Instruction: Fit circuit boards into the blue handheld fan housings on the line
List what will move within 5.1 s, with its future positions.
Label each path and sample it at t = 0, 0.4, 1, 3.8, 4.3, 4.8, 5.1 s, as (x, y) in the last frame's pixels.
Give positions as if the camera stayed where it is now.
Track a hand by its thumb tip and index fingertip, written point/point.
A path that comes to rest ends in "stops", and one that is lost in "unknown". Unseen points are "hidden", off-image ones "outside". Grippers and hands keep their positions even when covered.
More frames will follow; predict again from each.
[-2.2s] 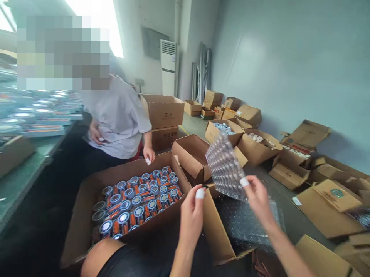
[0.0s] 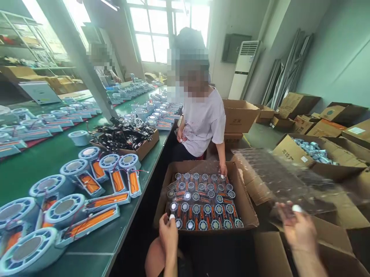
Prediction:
clear plastic divider sheet: (194, 183) (202, 197) (202, 197) hidden hidden hidden hidden
clear plastic divider sheet: (280, 182) (300, 202) (341, 247) (170, 227) (170, 227) (170, 227) hidden
left hand: (171, 214)/(168, 213) (176, 270)/(177, 258) outside unknown

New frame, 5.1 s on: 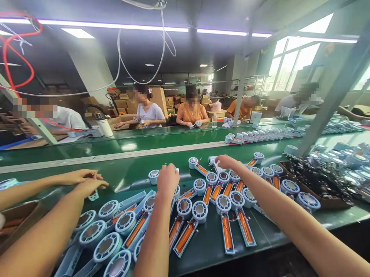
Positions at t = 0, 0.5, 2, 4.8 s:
pale blue fan housing: (215, 163) (218, 163) (211, 156) hidden
left hand: (176, 170)/(175, 170) (174, 170)/(172, 167) (219, 195)/(220, 186) unknown
right hand: (213, 163)/(214, 161) (215, 167)/(216, 165) (212, 158)/(214, 160) (316, 263)/(322, 267)

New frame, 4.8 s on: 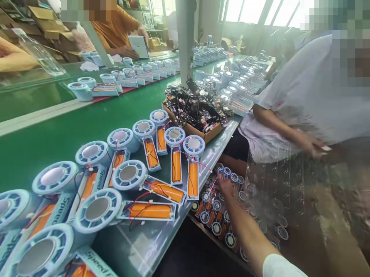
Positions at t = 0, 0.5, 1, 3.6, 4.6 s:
clear plastic divider sheet: (280, 196) (277, 256) hidden hidden hidden

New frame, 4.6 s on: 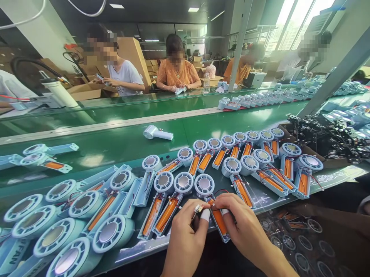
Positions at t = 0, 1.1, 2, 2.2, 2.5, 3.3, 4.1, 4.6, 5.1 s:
black circuit board: (197, 215) (181, 220) (196, 215) (196, 215) (198, 214) (199, 211) (189, 219) (191, 213) (196, 216)
left hand: (206, 210)/(213, 209) (200, 210)/(198, 209) (199, 214)/(202, 234) (196, 217)/(203, 226) (194, 222)/(201, 218) (204, 216)/(204, 219) (191, 221)/(190, 201) (190, 222)/(198, 219) (197, 215)/(201, 213)
right hand: (228, 211)/(215, 211) (207, 211)/(198, 206) (209, 206)/(208, 217) (208, 206)/(210, 219) (209, 209)/(209, 221) (207, 210)/(201, 207) (225, 206)/(214, 198) (210, 206)/(205, 209) (204, 209)/(198, 212)

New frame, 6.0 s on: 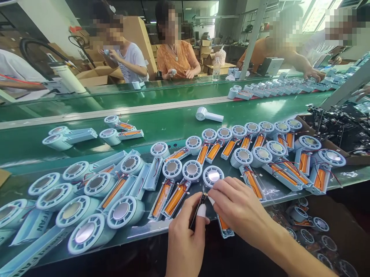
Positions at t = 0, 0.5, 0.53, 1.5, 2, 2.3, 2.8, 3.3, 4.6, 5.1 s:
blue fan housing with orange battery: (217, 194) (218, 194) (218, 194) (218, 197) (218, 197) (219, 197) (217, 195) (219, 198) (215, 205) (212, 202)
black circuit board: (198, 208) (209, 197) (209, 197) (199, 208) (199, 204) (200, 205) (206, 200) (209, 203) (243, 247) (247, 230)
left hand: (200, 207)/(202, 195) (201, 206)/(209, 196) (201, 206)/(209, 196) (194, 222)/(213, 199) (195, 212)/(198, 190) (198, 210)/(198, 196) (201, 218)/(209, 201) (200, 213)/(214, 201) (207, 200)/(217, 210) (213, 197)/(216, 194)
right hand: (215, 195)/(212, 203) (213, 195)/(205, 196) (212, 196)/(204, 197) (218, 191)/(217, 186) (214, 200)/(207, 200) (216, 201)/(211, 204) (218, 197)/(213, 207) (215, 202)/(206, 203) (218, 216)/(212, 221) (236, 196)/(223, 201)

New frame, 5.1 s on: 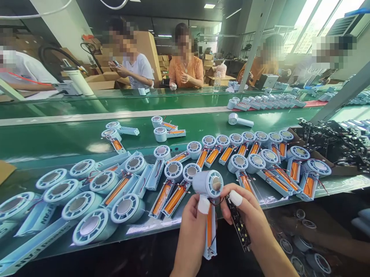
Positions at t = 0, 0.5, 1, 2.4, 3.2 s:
blue fan housing with orange battery: (209, 202) (210, 200) (209, 195) (219, 198) (214, 187)
black circuit board: (239, 224) (242, 231) (240, 229) (235, 221) (226, 208)
left hand: (210, 195)/(212, 195) (222, 212)/(217, 195) (213, 205)/(206, 188) (222, 208)/(213, 190) (213, 199)/(204, 187)
right hand: (230, 194)/(219, 200) (231, 202)/(222, 202) (231, 214)/(223, 204) (231, 202)/(237, 233) (226, 221)/(222, 194)

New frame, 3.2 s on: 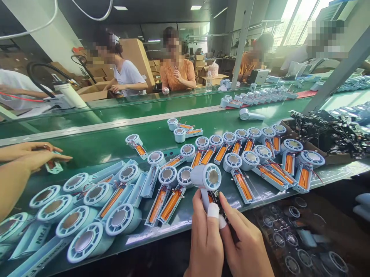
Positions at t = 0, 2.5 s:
blue fan housing with orange battery: (208, 189) (203, 183)
left hand: (207, 202)/(199, 190) (206, 211)/(214, 202)
right hand: (222, 223)/(217, 195) (326, 88)/(321, 104)

